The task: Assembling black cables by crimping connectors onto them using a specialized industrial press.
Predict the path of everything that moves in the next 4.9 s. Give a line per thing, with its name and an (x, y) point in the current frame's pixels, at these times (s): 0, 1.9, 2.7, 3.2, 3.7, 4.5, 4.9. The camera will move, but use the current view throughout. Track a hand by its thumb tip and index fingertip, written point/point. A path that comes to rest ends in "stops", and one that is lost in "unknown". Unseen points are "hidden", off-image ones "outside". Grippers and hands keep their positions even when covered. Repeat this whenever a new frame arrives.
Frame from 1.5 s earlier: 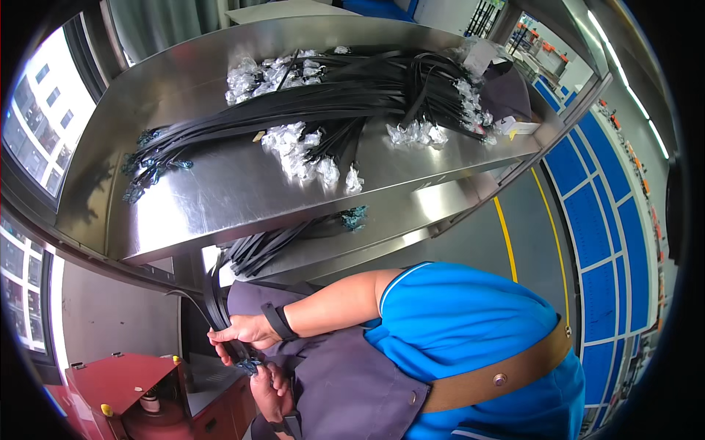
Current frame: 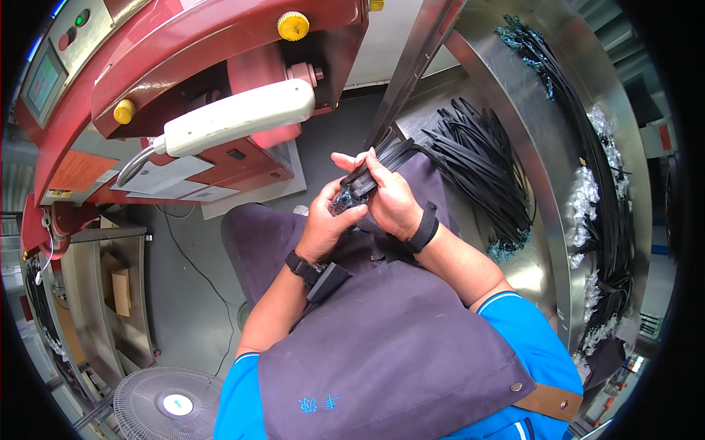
bundle of black straps with blue-wrapped ends: (372, 173) (387, 170) (336, 231) (294, 242) (302, 236) (288, 215) (279, 208)
left hand: (364, 206)/(355, 178) (354, 194)/(361, 183) (318, 212)/(353, 221) (306, 223)/(313, 231) (313, 218)/(325, 222) (307, 209)/(315, 194) (301, 190)/(313, 177)
right hand: (375, 150)/(358, 163) (403, 138)/(395, 145) (324, 232)/(326, 249) (387, 190)/(389, 172) (404, 197)/(407, 174) (321, 212)/(328, 213) (312, 227)/(316, 198)

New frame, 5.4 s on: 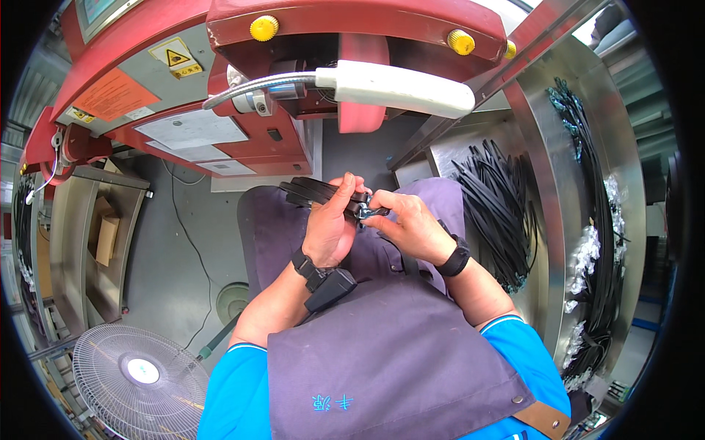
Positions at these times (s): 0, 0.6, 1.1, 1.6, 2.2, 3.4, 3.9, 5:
bundle of black straps with blue-wrapped ends: (331, 196) (330, 198) (328, 190) (337, 181) (338, 174) (345, 171) hidden (349, 171)
single black strap with metal end: hidden (376, 210) (365, 186) (361, 158) (361, 144) (367, 146) (361, 144) (374, 148)
left hand: (345, 179)/(356, 180) (357, 197)/(360, 192) (353, 186)/(354, 175) (360, 164)/(366, 159) (358, 150)/(371, 146) (369, 155)/(374, 149) unknown
right hand: (371, 222)/(378, 212) (381, 219)/(380, 213) (387, 193)/(389, 184) (395, 150)/(390, 149) (393, 129)/(387, 128) (405, 138)/(400, 134) (393, 133)/(387, 130) (411, 139)/(407, 134)

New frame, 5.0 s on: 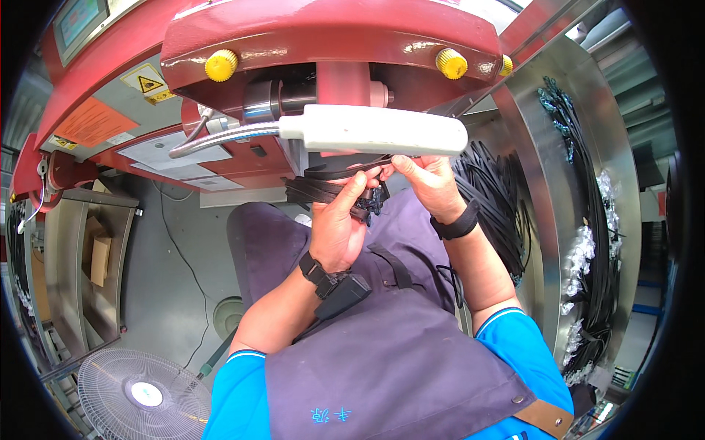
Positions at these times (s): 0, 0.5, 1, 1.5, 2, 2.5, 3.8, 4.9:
left hand: (360, 177)/(361, 168) (347, 172)/(351, 167) (348, 168)/(351, 164) (347, 177)/(358, 174) (352, 184)/(350, 176) (348, 176)/(350, 169) (345, 171)/(352, 167) (348, 167)/(355, 163)
right hand: (397, 156)/(393, 151) (379, 151)/(374, 147) (381, 147)/(376, 143) (395, 192)/(381, 180) (383, 187)/(380, 176) (382, 156)/(375, 146) (383, 153)/(376, 138) (386, 149)/(378, 137)

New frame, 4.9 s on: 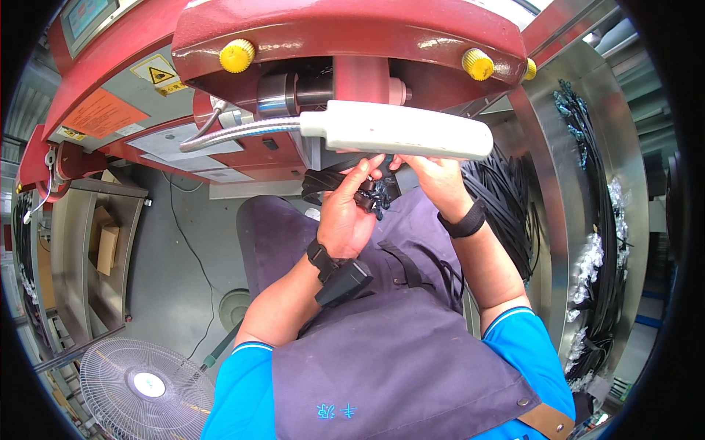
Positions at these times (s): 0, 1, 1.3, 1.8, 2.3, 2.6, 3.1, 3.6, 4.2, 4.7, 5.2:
bundle of black straps with blue-wrapped ends: (343, 185) (345, 198) (352, 203) (361, 205) (354, 203) (351, 202) (338, 201) (345, 191) (343, 189) (350, 189) (343, 189)
single black strap with metal end: (359, 158) (378, 172) (388, 175) (397, 176) (399, 187) (400, 195) (403, 207) (404, 206) (404, 202) (408, 200) (401, 198)
single black strap with metal end: hidden hidden hidden hidden hidden hidden (367, 179) (365, 158) (364, 155) (373, 155) (365, 155)
left hand: (362, 163)/(369, 159) (352, 171)/(365, 177) (364, 178)/(371, 190) (370, 182)/(382, 193) (362, 183)/(377, 174) (365, 185)/(381, 174) (359, 184)/(362, 172) (358, 167)/(371, 161) (358, 165)/(368, 159) (367, 166)/(376, 161) (357, 166)/(368, 163)
right hand: (401, 147)/(394, 134) (405, 169)/(401, 160) (401, 160)/(397, 158) (448, 134)/(437, 148) (382, 203)/(376, 199) (377, 208)/(373, 201) (392, 181)/(395, 174) (394, 146)/(390, 144) (396, 147)/(389, 142) (403, 146)/(398, 143) (394, 147)/(390, 144)

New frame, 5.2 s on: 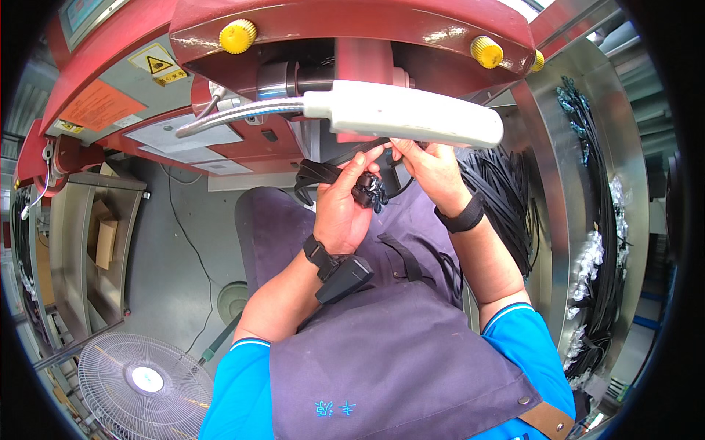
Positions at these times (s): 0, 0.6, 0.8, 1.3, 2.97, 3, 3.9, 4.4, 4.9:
single black strap with metal end: (402, 190) (408, 190) (409, 186) hidden (412, 202) (412, 202) (411, 195) (406, 190) (405, 192)
single black strap with metal end: (366, 145) (371, 147) (372, 148) (366, 169) (369, 153) (369, 153) (369, 147) (369, 165) (363, 151)
left hand: (358, 157)/(368, 154) (372, 156)/(381, 150) (366, 157)/(377, 153) (359, 167)/(368, 161) (364, 161)/(372, 155) (364, 161)/(372, 157) (367, 155)/(373, 150) (364, 174)/(364, 159) (354, 161)/(366, 155)
right hand: (396, 138)/(391, 135) (410, 131)/(405, 132) (409, 139)/(402, 135) (391, 188)/(385, 172) (405, 142)/(399, 134) (406, 143)/(400, 135) (408, 139)/(405, 136) (410, 156)/(408, 145) (397, 141)/(395, 137)

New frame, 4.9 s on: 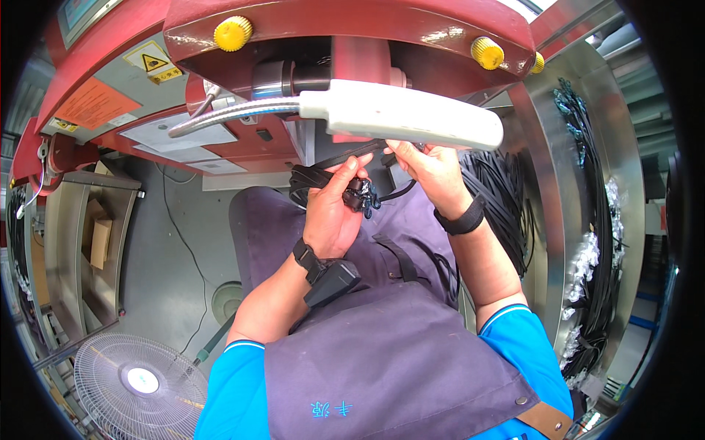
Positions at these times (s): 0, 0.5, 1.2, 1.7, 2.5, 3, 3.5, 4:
bundle of black straps with blue-wrapped ends: (334, 186) (333, 181) (343, 188) (366, 205) (342, 199) (343, 201) (340, 195) (340, 185)
single black strap with metal end: (359, 151) (358, 147) (376, 162) (401, 183) hidden hidden hidden hidden
single black strap with metal end: hidden hidden hidden hidden hidden (363, 184) (360, 166) (361, 149)
left hand: (350, 161)/(361, 155) (351, 157)/(359, 152) (354, 157)/(365, 166) (381, 181)/(385, 192) (360, 191)/(366, 170) (357, 189)/(368, 170) (358, 170)/(365, 161) (355, 158)/(366, 153)
right hand: (393, 142)/(391, 137) (396, 137)/(393, 132) (404, 158)/(412, 141) (407, 135)/(418, 157) (371, 203)/(369, 203) (380, 186)/(384, 189) (394, 158)/(390, 155) (391, 138)/(388, 138)

